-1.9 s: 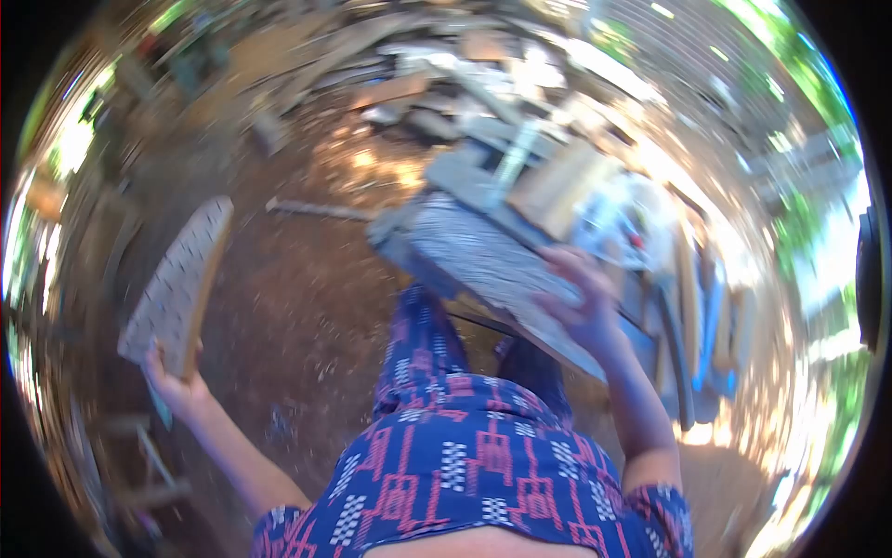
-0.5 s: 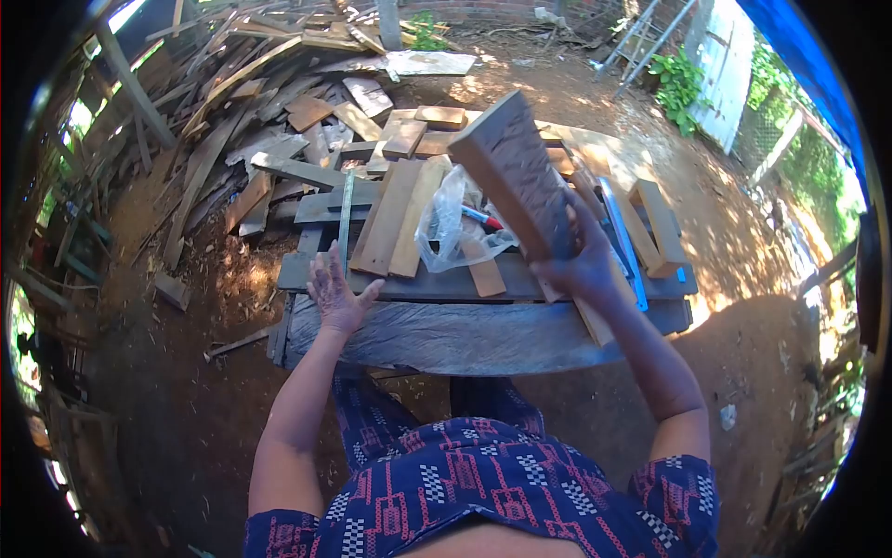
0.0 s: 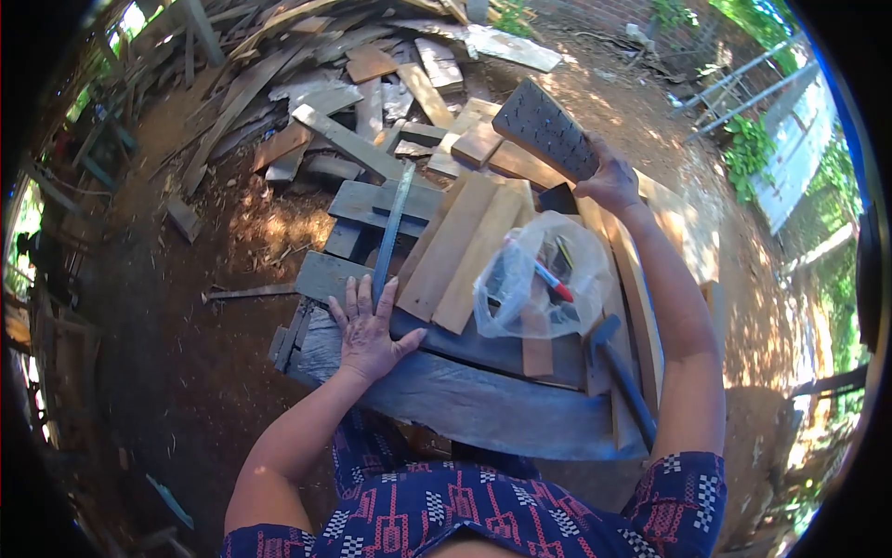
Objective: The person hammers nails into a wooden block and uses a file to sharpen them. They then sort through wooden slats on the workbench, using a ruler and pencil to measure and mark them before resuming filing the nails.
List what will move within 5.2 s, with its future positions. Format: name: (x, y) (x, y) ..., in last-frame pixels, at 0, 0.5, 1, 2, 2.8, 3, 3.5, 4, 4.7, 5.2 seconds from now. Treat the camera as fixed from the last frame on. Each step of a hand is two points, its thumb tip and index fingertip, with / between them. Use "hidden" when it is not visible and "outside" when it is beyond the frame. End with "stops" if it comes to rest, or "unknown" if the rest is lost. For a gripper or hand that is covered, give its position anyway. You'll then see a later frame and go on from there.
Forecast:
wooden block studded with nails: (546, 130) (510, 140) (519, 151) stops
black-handled claw hammer: (623, 377) (623, 377) (623, 377) (623, 377) (623, 377) (618, 368) (609, 411) (696, 349) (703, 344) (704, 382)
blue saw blade with cloth-wrapped grip: hidden hidden hidden hidden (676, 368) (676, 368) (676, 368) (676, 368) (676, 368) (668, 348)
left hand: (419, 335)/(388, 280) (420, 338)/(390, 280) (419, 335)/(381, 281) (381, 331)/(365, 330) (376, 324)/(360, 325) stops
right hand: (580, 187)/(586, 132) (544, 166)/(543, 134) (554, 346)/(553, 305) (509, 431)/(520, 407) (642, 438)/(663, 423) (641, 439)/(660, 423) (591, 488)/(600, 464) (679, 399)/(692, 381) (666, 348)/(666, 345) (662, 352)/(662, 352)

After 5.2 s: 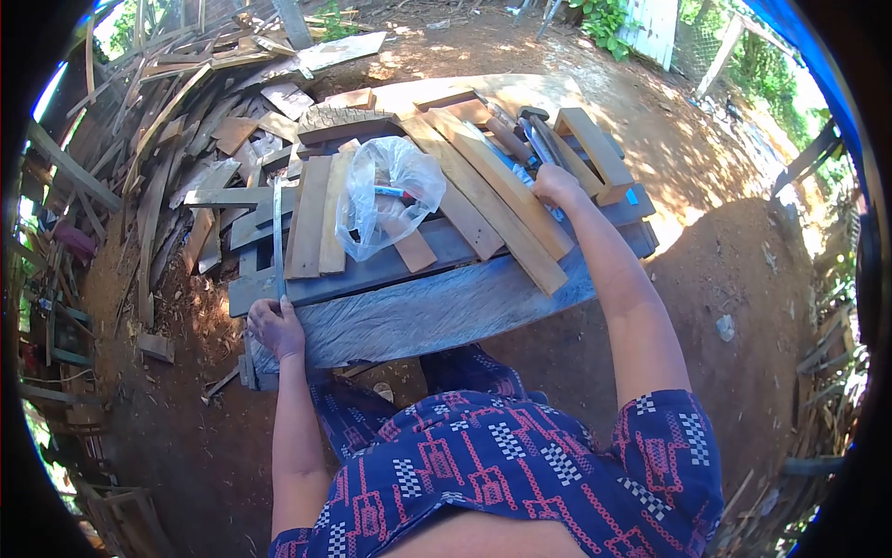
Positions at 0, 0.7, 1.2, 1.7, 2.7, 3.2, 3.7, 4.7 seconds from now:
blue saw blade with cloth-wrapped grip: (523, 174) (491, 142) (321, 279) (337, 280) (435, 234) (425, 241) (403, 256) (363, 270)
left hand: (284, 300)/(274, 307) (278, 300)/(265, 303) (347, 282)/(362, 266) (387, 282)/(395, 278) (368, 304)/(354, 285) (442, 288)/(444, 280) (445, 287)/(445, 285) (408, 295)/(409, 302)
right hand: (539, 188)/(544, 190) (532, 180)/(535, 181) (398, 303)/(391, 301) (406, 313)/(397, 282) (458, 287)/(460, 294) (457, 289)/(459, 301) (452, 294)/(447, 297) (422, 310)/(420, 315)

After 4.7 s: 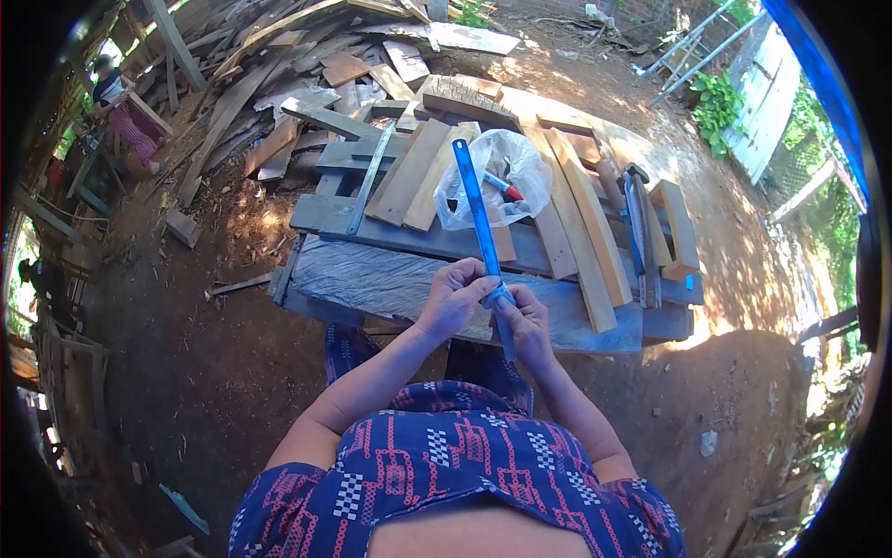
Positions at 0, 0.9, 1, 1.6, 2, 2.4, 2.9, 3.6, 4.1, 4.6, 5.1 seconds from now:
blue saw blade with cloth-wrapped grip: (482, 234) (555, 250) (552, 248) (554, 247) (556, 252) (555, 249) (558, 245) (568, 245) stops
clear plastic bag with markers: (495, 181) (495, 181) (495, 181) (495, 181) (495, 181) (495, 181) (504, 179) (518, 170) (572, 103) (603, 126) (604, 124)
steel ruler: (371, 177) (371, 177) (372, 169) (374, 164) (341, 179) (345, 170) (349, 180) stops
left hand: (494, 278)/(492, 284) (371, 215)/(367, 210) (356, 210)/(346, 201) (364, 199)/(355, 198) (331, 211)/(326, 214) (327, 206)/(314, 194) (481, 233)/(467, 175) (506, 169)/(528, 162) (577, 75)/(577, 73) (573, 110)/(575, 99) (496, 165)/(489, 155)
right hand: (501, 297)/(494, 301) (550, 300)/(548, 300) (547, 299)/(546, 299) (549, 301)/(551, 296) (548, 301)/(549, 296) (547, 303)/(552, 299) (547, 303)/(554, 297) (554, 305)/(566, 296) stops

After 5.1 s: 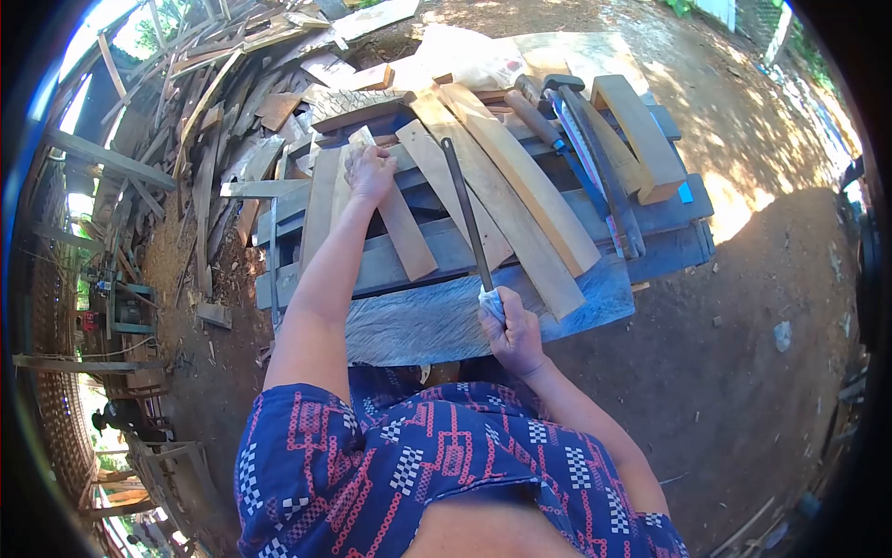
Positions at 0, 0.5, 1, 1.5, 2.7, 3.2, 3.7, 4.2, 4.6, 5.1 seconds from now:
long thin wooden slat: (397, 216) (397, 216) (397, 216) (397, 216) (397, 216) (397, 216) (377, 224) (341, 278) (370, 263) (415, 250)
left hand: (395, 163)/(385, 156) (396, 165)/(384, 161) (401, 63)/(395, 58) (440, 39)/(436, 27) (464, 52)/(460, 22) (371, 167)/(361, 141) (418, 230)/(375, 210) (342, 278)/(377, 256) (382, 294)/(381, 263) (376, 239)/(345, 213)

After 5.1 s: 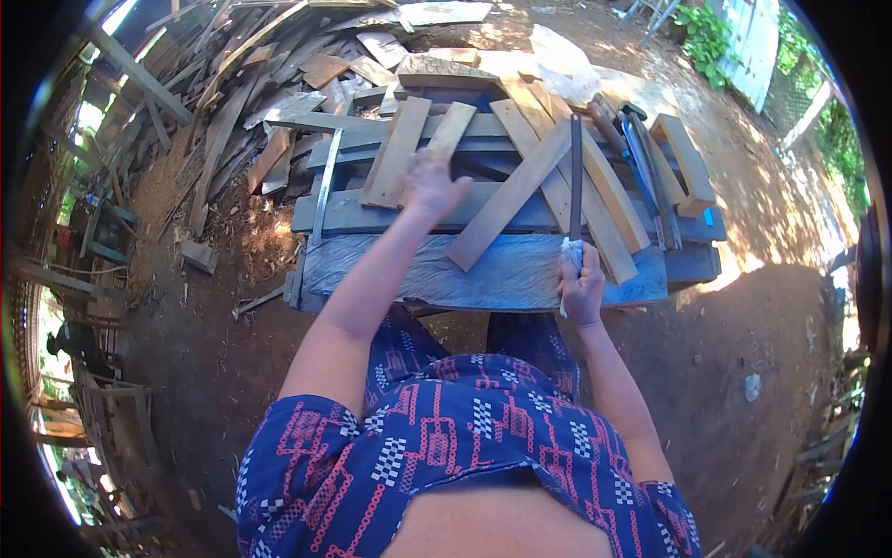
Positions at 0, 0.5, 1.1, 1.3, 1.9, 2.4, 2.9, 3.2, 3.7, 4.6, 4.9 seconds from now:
long thin wooden slat: (513, 193) (513, 193) (513, 193) (513, 193) (513, 193) (513, 193) (513, 193) (513, 193) (513, 193) (513, 193) (514, 212)
pale yellowish wooden slat: (443, 144) (426, 134) (480, 158) stops
stacked brown wooden slats: (394, 152) (394, 152) (394, 152) (400, 142) (383, 148) (385, 156) (451, 153) stops
short reddish-brown wooden slat: hidden hidden hidden hidden (403, 168) (403, 168) (400, 164) (405, 162) (399, 116) (557, 150) (552, 154)
left hand: (465, 181)/(441, 150) (409, 133)/(427, 139) (427, 160)/(401, 122) (412, 176)/(389, 140) (379, 152)/(390, 145) (392, 180)/(378, 149) (414, 156)/(379, 153) (421, 162)/(393, 161) (395, 73)/(373, 86) (547, 122)/(517, 98) (529, 228)/(528, 176)

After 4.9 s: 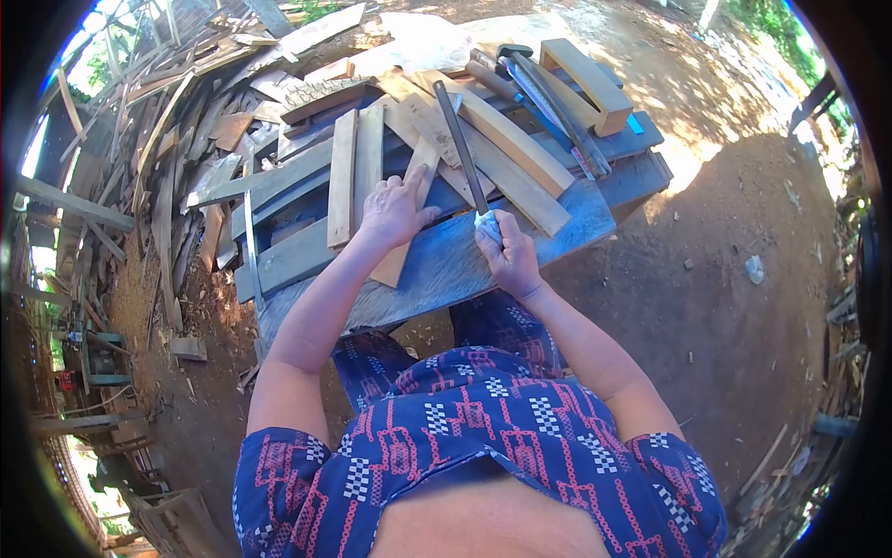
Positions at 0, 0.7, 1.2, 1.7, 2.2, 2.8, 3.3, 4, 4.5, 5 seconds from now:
blue saw blade with cloth-wrapped grip: (467, 165) (479, 164) (494, 159) (479, 165) (494, 158) (564, 137) (582, 141) (569, 136) (549, 137) (527, 177)
long thin wooden slat: (406, 212) (397, 216) (351, 217) (291, 214) (298, 218) stops
left hand: (436, 217)/(417, 166) (391, 181)/(426, 190) (341, 209)/(354, 185) (331, 215)/(300, 188) (385, 234)/(356, 204) (384, 236)/(352, 209) (385, 236)/(353, 207) (372, 240)/(334, 216) (375, 246)/(337, 215) (385, 237)/(333, 212)
right hand: (480, 234)/(489, 216) (483, 232)/(491, 217) (491, 229)/(492, 217) (483, 227)/(487, 216) (496, 225)/(499, 215) (562, 190)/(566, 183) (557, 197)/(570, 184) (557, 203)/(577, 185) (554, 221)/(570, 195) (539, 238)/(556, 211)

